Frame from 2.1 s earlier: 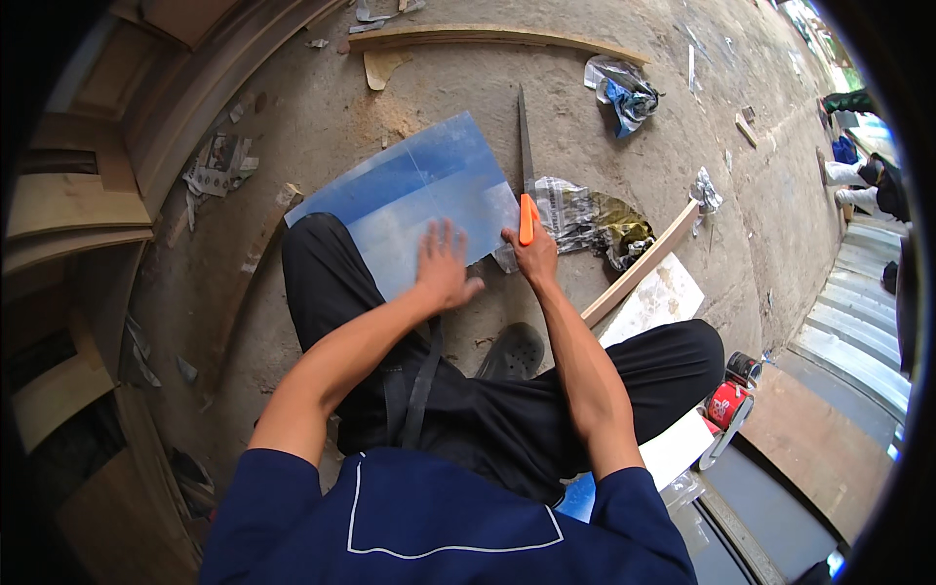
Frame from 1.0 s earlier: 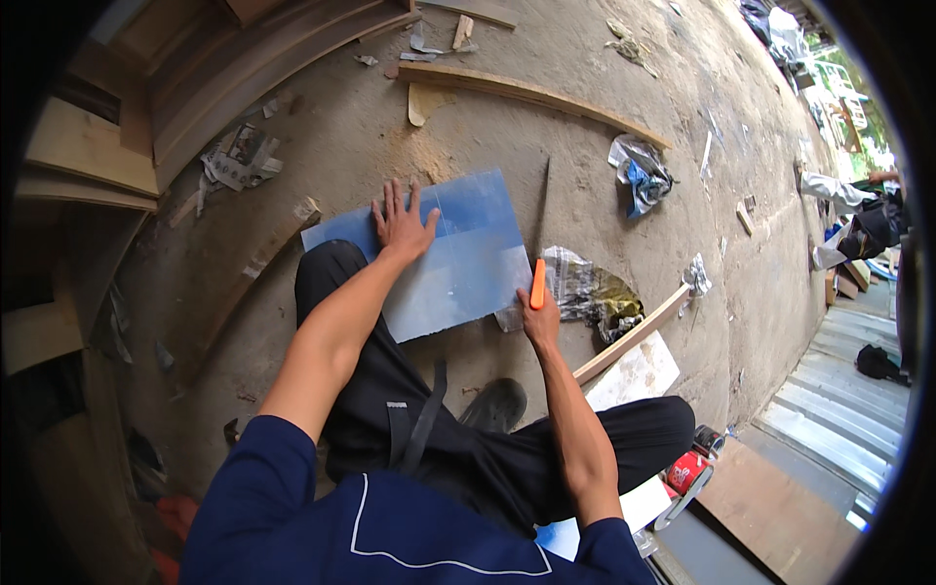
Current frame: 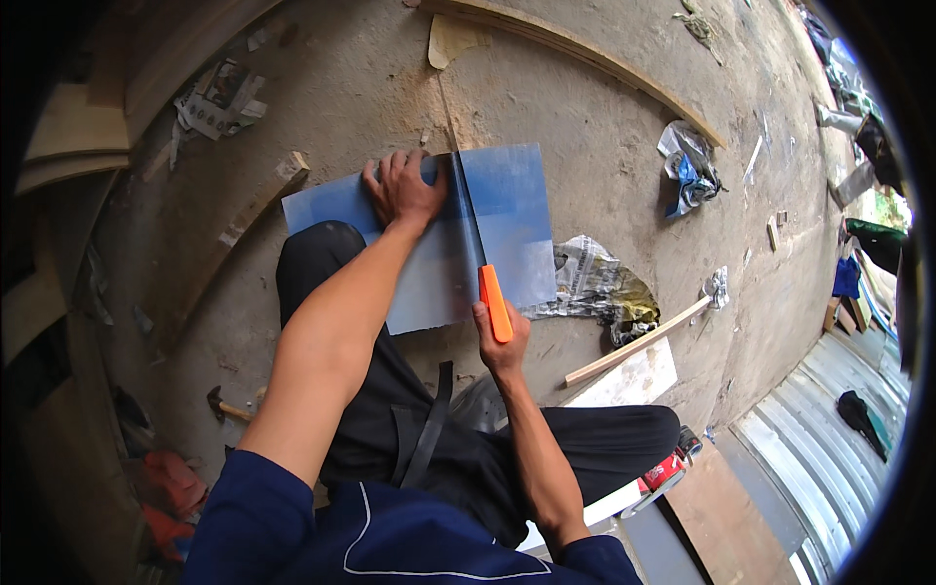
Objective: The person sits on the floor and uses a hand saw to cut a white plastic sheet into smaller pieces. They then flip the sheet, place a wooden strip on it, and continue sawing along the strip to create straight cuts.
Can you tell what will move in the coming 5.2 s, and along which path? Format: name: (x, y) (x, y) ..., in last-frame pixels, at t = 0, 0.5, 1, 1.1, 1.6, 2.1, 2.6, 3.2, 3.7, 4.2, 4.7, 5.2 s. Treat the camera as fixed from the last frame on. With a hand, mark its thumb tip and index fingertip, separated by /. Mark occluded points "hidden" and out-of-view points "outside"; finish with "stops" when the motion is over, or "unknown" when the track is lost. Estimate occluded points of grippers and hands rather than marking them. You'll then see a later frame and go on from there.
hand saw with orange handle: (475, 234) (467, 245) (463, 234) (463, 235) (461, 222) (461, 251) (464, 250) (479, 259) (486, 268) (476, 216) (471, 196) (471, 200)
right hand: (476, 303)/(489, 320) (463, 312)/(474, 320) (455, 303)/(471, 316) (453, 308)/(468, 320) (451, 295)/(463, 308) (452, 327)/(464, 332) (460, 324)/(468, 324) (479, 330)/(482, 333) (489, 348)/(495, 353) (477, 288)/(486, 298) (470, 262)/(479, 272) (470, 266)/(480, 281)

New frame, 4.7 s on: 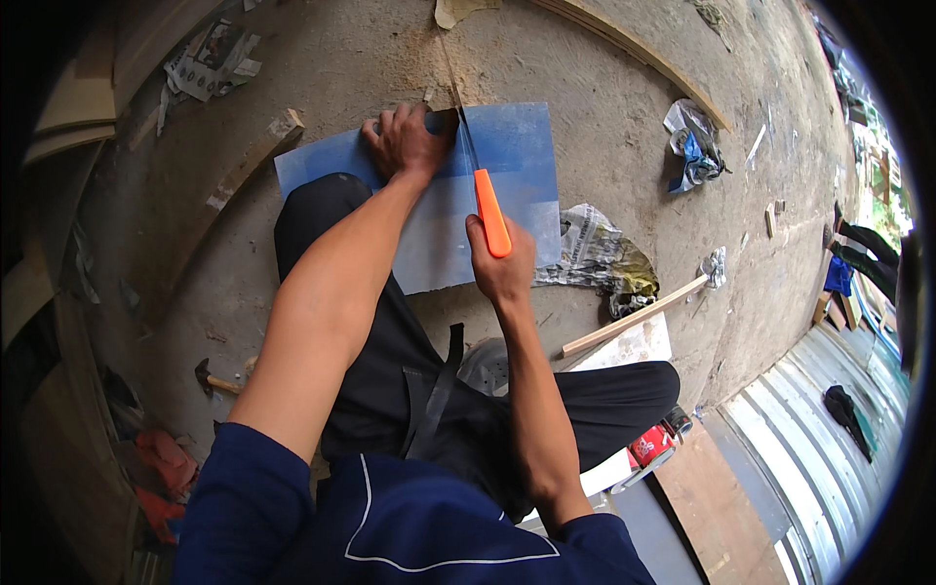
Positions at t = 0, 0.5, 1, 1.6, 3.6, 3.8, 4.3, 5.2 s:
hand saw with orange handle: (474, 155) (474, 159) (478, 177) (479, 175) (478, 166) (479, 166) (479, 143) (484, 164)
left hand: (453, 115)/(423, 108) (453, 113)/(423, 109) (449, 114)/(420, 109) (450, 112)/(422, 112) (430, 109)/(422, 116) (433, 107)/(426, 114) (436, 109)/(427, 114) (439, 117)/(426, 106)
right hand: (472, 223)/(481, 234) (472, 227)/(481, 243) (478, 246)/(488, 262) (481, 252)/(487, 262) (479, 241)/(486, 252) (480, 250)/(486, 261) (478, 227)/(485, 238) (485, 243)/(495, 256)

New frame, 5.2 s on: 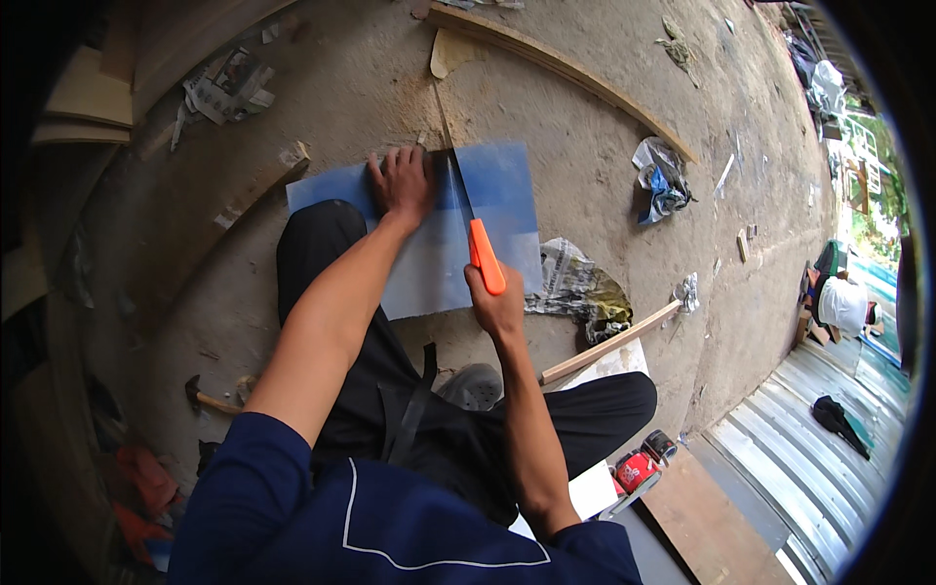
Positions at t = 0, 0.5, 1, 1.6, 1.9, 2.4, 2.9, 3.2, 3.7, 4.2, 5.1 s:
hand saw with orange handle: (467, 200) (467, 230) (469, 233) (475, 251) (469, 194) (462, 191) (457, 212) (464, 191) (458, 189) (460, 190) (467, 191)
left hand: (429, 159)/(417, 150) (436, 181)/(419, 165) (425, 168)/(409, 156) (425, 168)/(414, 159) (428, 167)/(420, 158) (427, 167)/(418, 160) (420, 166)/(410, 159) (428, 165)/(418, 157) stops
right hand: (468, 269)/(476, 282) (461, 292)/(468, 302) (469, 306)/(477, 314) (479, 323)/(487, 334) (470, 264)/(480, 277) (463, 265)/(472, 277) (462, 282)/(470, 289) (460, 267)/(470, 275) (460, 264)/(468, 273) (460, 262)/(468, 271) (469, 267)/(476, 278)

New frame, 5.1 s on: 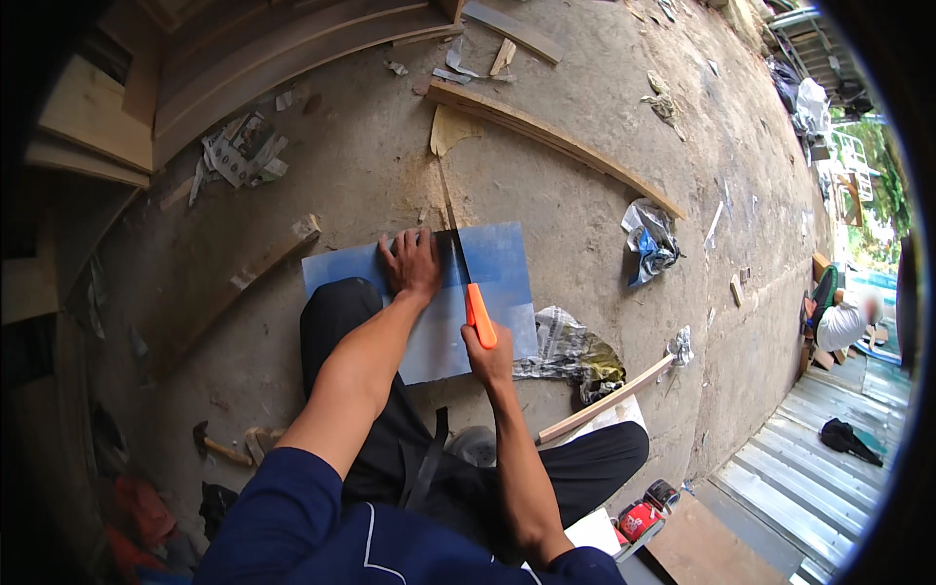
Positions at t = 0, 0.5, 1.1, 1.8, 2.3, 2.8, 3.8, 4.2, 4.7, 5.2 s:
hand saw with orange handle: (464, 266) (465, 261) (466, 306) (464, 288) (465, 270) (464, 281) (465, 269) (469, 287) (473, 298) (472, 317)
left hand: (432, 240)/(425, 233) (432, 240)/(426, 236) (430, 240)/(423, 235) (432, 240)/(423, 232) (433, 239)/(424, 232) (432, 239)/(423, 233) (432, 237)/(424, 231) (430, 240)/(421, 230) (433, 255)/(415, 223) (430, 337)/(418, 249)
right hand: (466, 337)/(473, 347) (464, 330)/(470, 340) (469, 374)/(475, 381) (466, 355)/(472, 362) (466, 339)/(471, 347) (466, 351)/(473, 359) (469, 340)/(476, 349) (473, 358)/(481, 367) (482, 367)/(489, 377) (479, 383)/(486, 388)

